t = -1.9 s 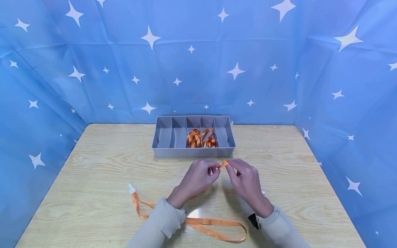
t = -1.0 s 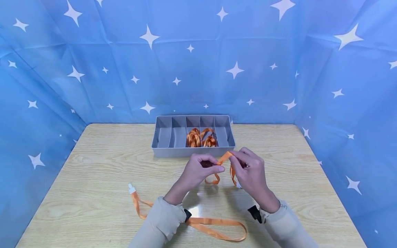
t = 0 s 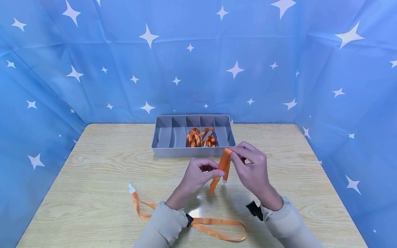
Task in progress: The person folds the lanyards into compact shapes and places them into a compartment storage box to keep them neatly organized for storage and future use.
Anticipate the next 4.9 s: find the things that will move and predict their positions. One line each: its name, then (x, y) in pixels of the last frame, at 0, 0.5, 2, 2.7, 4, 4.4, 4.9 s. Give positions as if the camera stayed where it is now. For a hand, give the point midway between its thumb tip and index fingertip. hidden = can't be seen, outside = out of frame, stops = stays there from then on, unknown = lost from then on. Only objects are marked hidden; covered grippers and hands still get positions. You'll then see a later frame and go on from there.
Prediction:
orange lanyard with white clip: (223, 165) (224, 167) (218, 171) (215, 173) (215, 175) (213, 171) (212, 170)
left hand: (228, 171) (231, 167) (229, 171) (221, 159) (225, 160) (224, 158) (220, 157)
right hand: (233, 151) (233, 152) (231, 160) (227, 186) (216, 175) (213, 176) (213, 180)

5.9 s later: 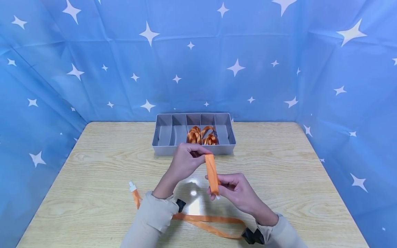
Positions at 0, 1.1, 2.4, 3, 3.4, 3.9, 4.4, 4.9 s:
orange lanyard with white clip: (212, 174) (225, 168) (225, 161) (220, 161) (219, 162) (216, 160) (211, 156) (192, 140)
left hand: (215, 155) (225, 158) (228, 165) (226, 167) (225, 165) (224, 164) (219, 158) (198, 145)
right hand: (215, 184) (225, 172) (227, 160) (223, 162) (223, 163) (222, 164) (223, 159) (232, 142)

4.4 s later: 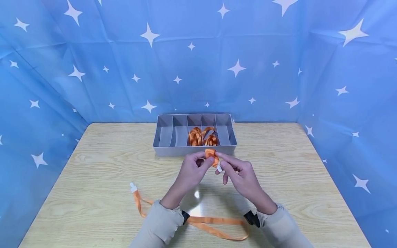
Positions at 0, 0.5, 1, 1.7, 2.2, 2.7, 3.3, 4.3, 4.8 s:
orange lanyard with white clip: (212, 157) (193, 141) (177, 135) (176, 133) (181, 136) (182, 138) (183, 138) (181, 139) (180, 139)
left hand: (220, 159) (199, 146) (183, 136) (181, 135) (185, 139) (185, 142) (190, 138) (190, 141) (194, 153)
right hand: (224, 159) (233, 143) (234, 138) (230, 137) (230, 136) (230, 137) (230, 137) (232, 136) (222, 158)

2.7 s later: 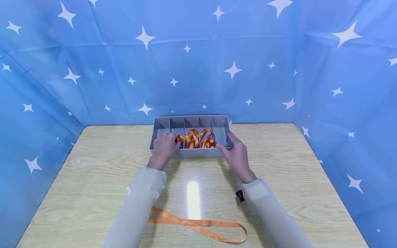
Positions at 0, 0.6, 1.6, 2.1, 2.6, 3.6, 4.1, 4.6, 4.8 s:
left hand: (182, 144) (187, 140) (187, 143) (191, 155) (196, 174) (195, 210) (196, 215) (194, 219) (192, 219)
right hand: (228, 138) (228, 139) (229, 137) (219, 160) (211, 195) (209, 225) (215, 223) stops

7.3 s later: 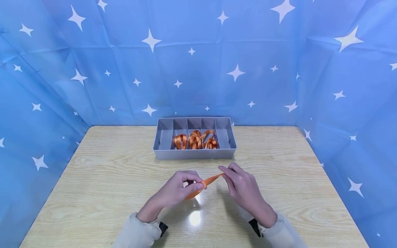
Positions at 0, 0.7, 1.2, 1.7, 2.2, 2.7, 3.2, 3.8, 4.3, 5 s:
orange lanyard with white clip: (207, 182) (213, 169) (216, 168) (218, 169) (216, 166) (214, 163) (214, 163) (215, 163) (216, 161) (212, 165)
left hand: (209, 188) (217, 168) (222, 164) (224, 158) (225, 154) (224, 148) (226, 147) (228, 148) stops
right hand: (226, 173) (228, 164) (227, 162) (226, 163) (222, 166) (220, 167) (215, 171) (211, 169) (211, 170) (209, 175)

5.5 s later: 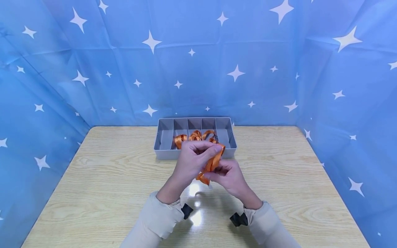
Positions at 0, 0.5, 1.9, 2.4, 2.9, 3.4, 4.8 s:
orange lanyard with white clip: (212, 164) (213, 160) (211, 155) (215, 158) (218, 160) (221, 163) (225, 161)
left hand: (226, 149) (219, 142) (208, 136) (211, 150) (216, 157) (220, 160) (229, 170)
right hand: (210, 171) (213, 170) (217, 172) (220, 168) (223, 165) (225, 160) (232, 149)

